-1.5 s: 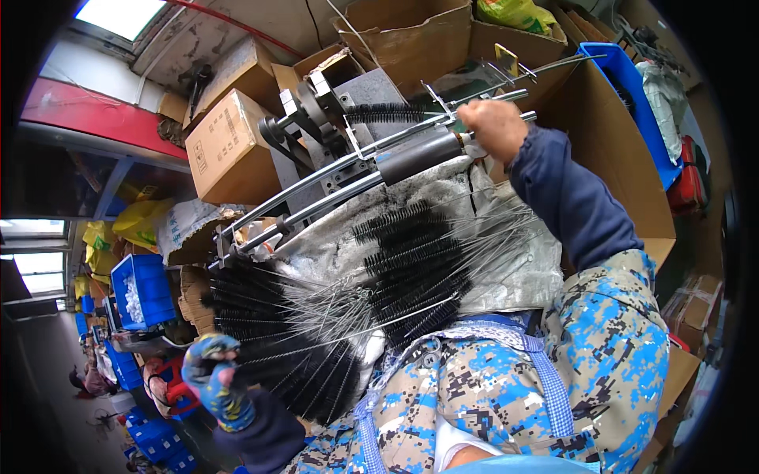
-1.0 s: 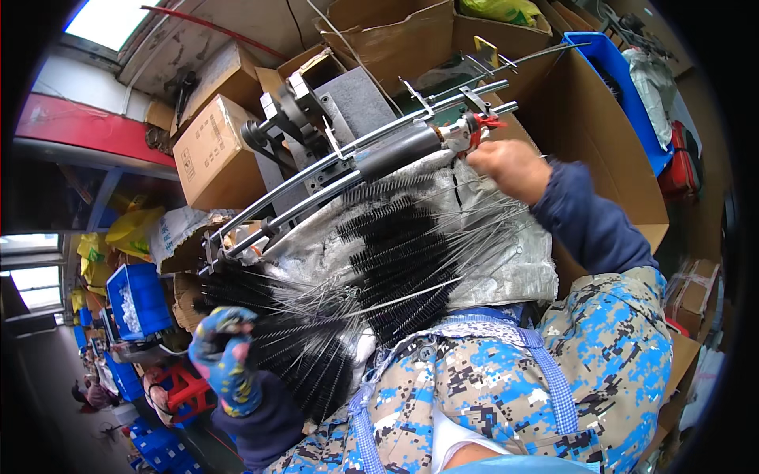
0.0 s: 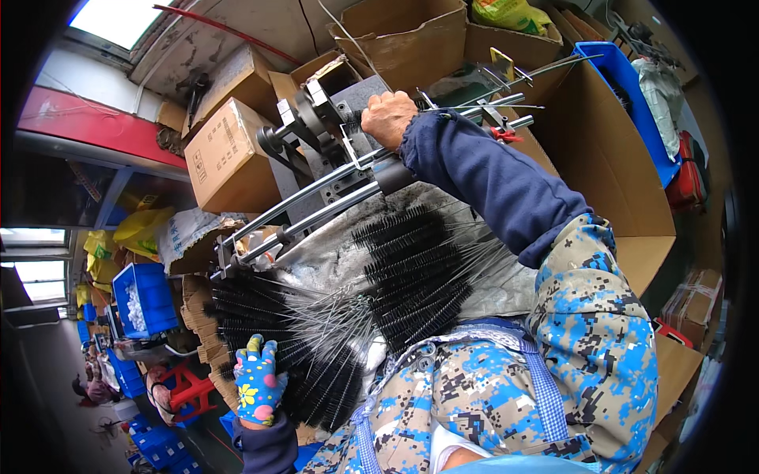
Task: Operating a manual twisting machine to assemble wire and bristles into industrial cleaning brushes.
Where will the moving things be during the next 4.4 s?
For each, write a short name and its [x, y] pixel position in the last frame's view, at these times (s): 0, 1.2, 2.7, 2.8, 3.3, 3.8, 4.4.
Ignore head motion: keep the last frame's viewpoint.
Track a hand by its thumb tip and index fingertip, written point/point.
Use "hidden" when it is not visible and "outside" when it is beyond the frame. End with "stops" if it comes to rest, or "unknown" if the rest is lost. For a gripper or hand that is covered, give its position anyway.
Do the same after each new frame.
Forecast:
black bristle brush with wire handle: [433, 111] [407, 93] [399, 96] [406, 93] [434, 120] hidden hidden
black bristle brush with wire handle: hidden [278, 342] [305, 305] [305, 292] [246, 255] [464, 187] [436, 110]
sliding metal carriage with gray cylinder: [406, 168] [405, 170] [388, 176] [406, 166] [413, 163] stops
left hand: [283, 381]/[272, 345] [199, 357]/[200, 347] [237, 368]/[232, 351] [241, 357]/[235, 337] [217, 361]/[204, 336] [375, 272]/[349, 217] [440, 262]/[432, 212]
right hand: [379, 122]/[378, 116] [417, 122]/[413, 94] [408, 120]/[404, 106] [420, 106]/[417, 96] [494, 126]/[487, 128] [411, 206]/[401, 195] [382, 121]/[380, 118]

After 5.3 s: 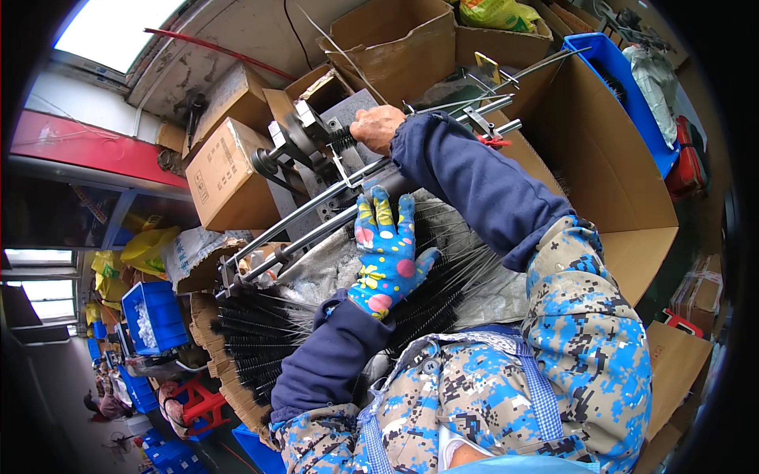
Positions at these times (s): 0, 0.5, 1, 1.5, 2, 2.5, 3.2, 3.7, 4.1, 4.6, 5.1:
black bristle brush with wire handle: [409, 116] [400, 105] [401, 104] [390, 109] [354, 126] [388, 111] [458, 177] hidden hidden hidden hidden
black bristle brush with wire handle: hidden hidden hidden hidden hidden [283, 356] [235, 374] [420, 170] [410, 99] [420, 119] [421, 121]
black bristle brush with wire handle: hidden hidden hidden hidden hidden hidden hidden hidden hidden [256, 354] [323, 345]
sliding metal carriage with gray cylinder: [397, 179] [397, 179] [402, 179] [381, 193] [336, 215] [389, 187] [400, 182] stops
right hand: [363, 133]/[363, 133] [358, 131]/[358, 129] [410, 130]/[405, 99] [392, 138]/[391, 112] [353, 158]/[353, 132] [404, 134]/[401, 113] [490, 173]/[486, 173] [407, 178]/[397, 173] [385, 124]/[386, 122] [387, 129]/[387, 129] [389, 131]/[388, 131]

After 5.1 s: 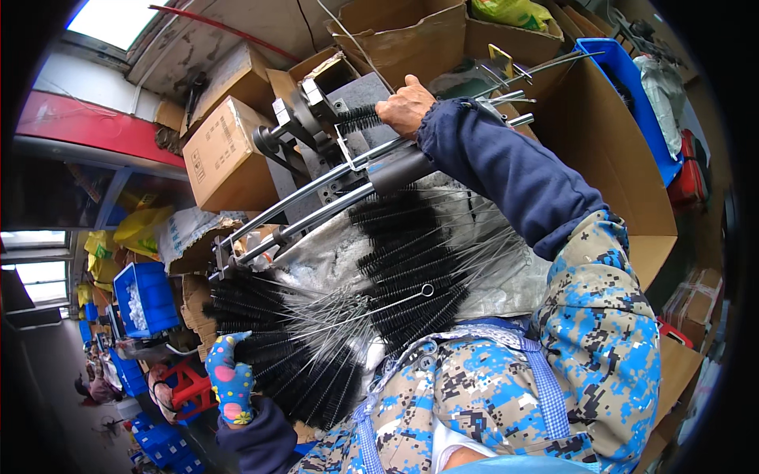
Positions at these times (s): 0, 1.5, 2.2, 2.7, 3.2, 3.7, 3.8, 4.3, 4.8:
black bristle brush with wire handle: [427, 108] [407, 105] [411, 91] [411, 91] [392, 98] [365, 107] [352, 114] [398, 95] [453, 84]
black bristle brush with wire handle: [318, 331] [397, 239] [382, 304] [399, 313] [397, 330] [382, 338] [379, 341] [348, 339] [317, 305]
sliding metal carriage with gray cylinder: [406, 168] [406, 168] [411, 166] [410, 168] [389, 176] [348, 195] [336, 201] [397, 171] [399, 170]
left hand: [237, 366]/[245, 336] [362, 246]/[390, 224] [302, 319]/[319, 289] [313, 341]/[330, 307] [315, 355]/[330, 320] [301, 370]/[311, 337] [299, 374]/[306, 343] [276, 379]/[280, 347] [250, 372]/[241, 343]
right hand: [394, 116]/[393, 116] [385, 113]/[378, 114] [427, 118]/[417, 83] [426, 118]/[418, 87] [406, 125]/[401, 97] [368, 138]/[365, 111] [358, 142]/[355, 117] [414, 115]/[410, 98] [475, 87]/[467, 85]

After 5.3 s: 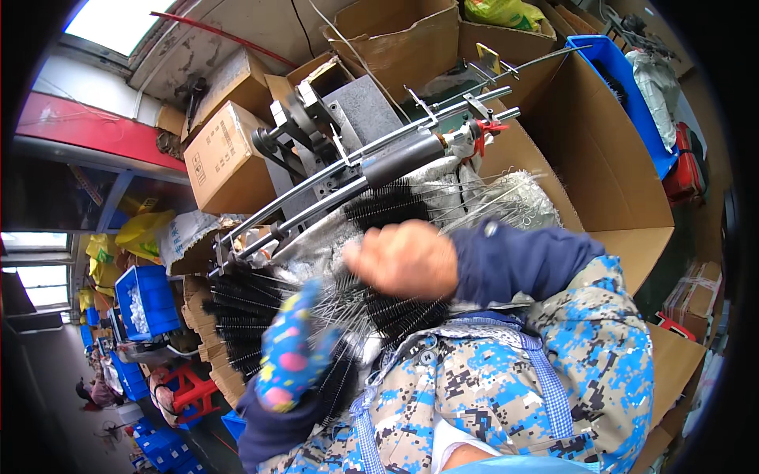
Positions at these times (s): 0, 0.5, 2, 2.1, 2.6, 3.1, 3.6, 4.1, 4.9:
black bristle brush with wire handle: [427, 255] [427, 103] [431, 106] [430, 105] [428, 106] [412, 90] [404, 90] [402, 90] [343, 116]
black bristle brush with wire handle: hidden hidden [307, 329] [309, 329] [333, 331] [349, 329] [419, 298] [363, 323] [357, 342]
sliding metal carriage with gray cylinder: [403, 159] [403, 159] [403, 159] [403, 159] [403, 159] [403, 159] [403, 159] [403, 157] [312, 208]
left hand: [327, 332]/[314, 288] [251, 363]/[243, 335] [229, 397]/[227, 357] [229, 397]/[227, 358] [249, 381]/[252, 346] [271, 373]/[275, 334] [338, 308]/[363, 279] [281, 358]/[289, 329] [277, 380]/[282, 348]
right hand: [376, 264]/[356, 244] [365, 122]/[363, 118] [367, 121]/[366, 117] [367, 121]/[367, 117] [373, 121]/[368, 117] [365, 112]/[362, 109] [361, 115]/[356, 113] [415, 115]/[410, 84] [340, 149]/[337, 130]

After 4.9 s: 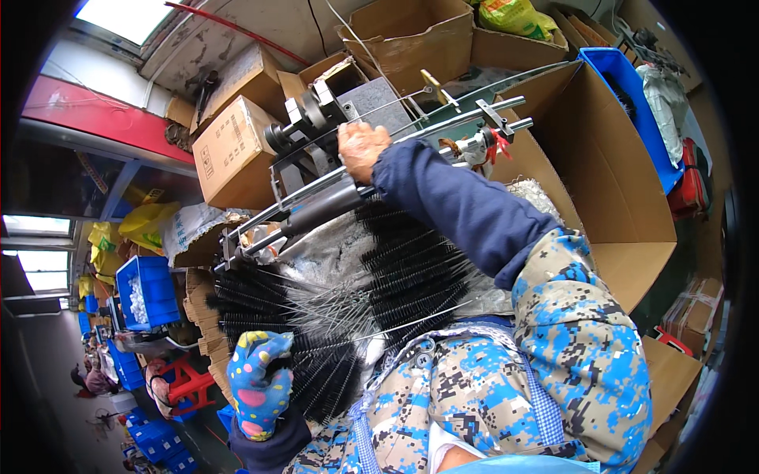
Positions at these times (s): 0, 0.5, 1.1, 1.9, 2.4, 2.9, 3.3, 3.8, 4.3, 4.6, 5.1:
black bristle brush with wire handle: [356, 120] [411, 96] hidden hidden hidden hidden hidden hidden hidden hidden hidden
black bristle brush with wire handle: [362, 339] [350, 335] [419, 293] [435, 110] [416, 95] [409, 98] [391, 106] [357, 121] [417, 95] [444, 198] hidden
black bristle brush with wire handle: hidden hidden hidden hidden [271, 333] [283, 335] [270, 341] [265, 352] [317, 331] [302, 346] [437, 137]
sliding metal carriage with gray cylinder: [325, 209] [409, 168] [409, 168] [409, 168] [409, 168] [398, 173] [381, 184] [338, 202] [410, 168] stops
left hand: [282, 373]/[289, 342] [272, 366]/[274, 334] [339, 315]/[352, 282] [243, 351]/[245, 333] [193, 349]/[194, 333] [217, 355]/[220, 338] [209, 361]/[194, 336] [170, 425]/[145, 407] [213, 349]/[196, 325] [201, 363]/[185, 343] [256, 347]/[230, 311]
right hand: [352, 152]/[350, 133] [443, 85]/[436, 74] [407, 305]/[376, 248] [376, 125]/[376, 121] [379, 113]/[371, 106] [415, 125]/[413, 99] [397, 133]/[397, 110] [370, 146]/[365, 131] [452, 86]/[446, 83] [474, 202]/[458, 167] [405, 137]/[396, 134]

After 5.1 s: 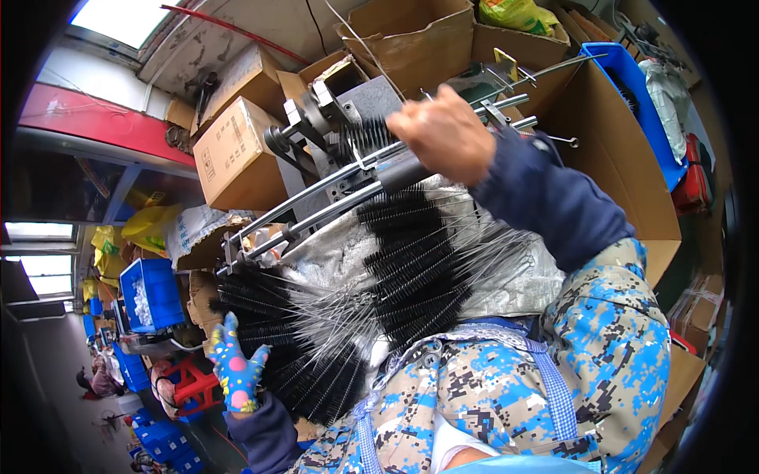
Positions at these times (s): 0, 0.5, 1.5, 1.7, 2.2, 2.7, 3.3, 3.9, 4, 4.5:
black bristle brush with wire handle: [445, 134] [438, 109] [421, 92] [422, 92] [416, 96] [387, 106] [383, 108] [463, 99] [472, 141] hidden
black bristle brush with wire handle: hidden [301, 329] [325, 340] [331, 336] [332, 348] [326, 354] [314, 362] [311, 360] [311, 362] [462, 146]
sliding metal carriage with gray cylinder: [413, 168] [413, 168] [413, 168] [413, 168] [413, 171] [373, 186] [365, 189] [419, 165] stops
left hand: [260, 351]/[234, 314] [242, 348]/[242, 324] [207, 353]/[215, 343] [212, 353]/[220, 335] [230, 367]/[226, 342] [213, 365]/[218, 351] [217, 375]/[211, 355] [206, 379]/[198, 360] [208, 373]/[202, 354] [261, 326]/[231, 295]
right hand: [411, 135]/[402, 131] [397, 118]/[395, 114] [381, 113]/[377, 111] [390, 109]/[385, 109] [422, 122]/[418, 96] [389, 135]/[386, 114] [392, 135]/[388, 120] [486, 92]/[484, 96] [503, 140]/[492, 129] [404, 165]/[399, 158]

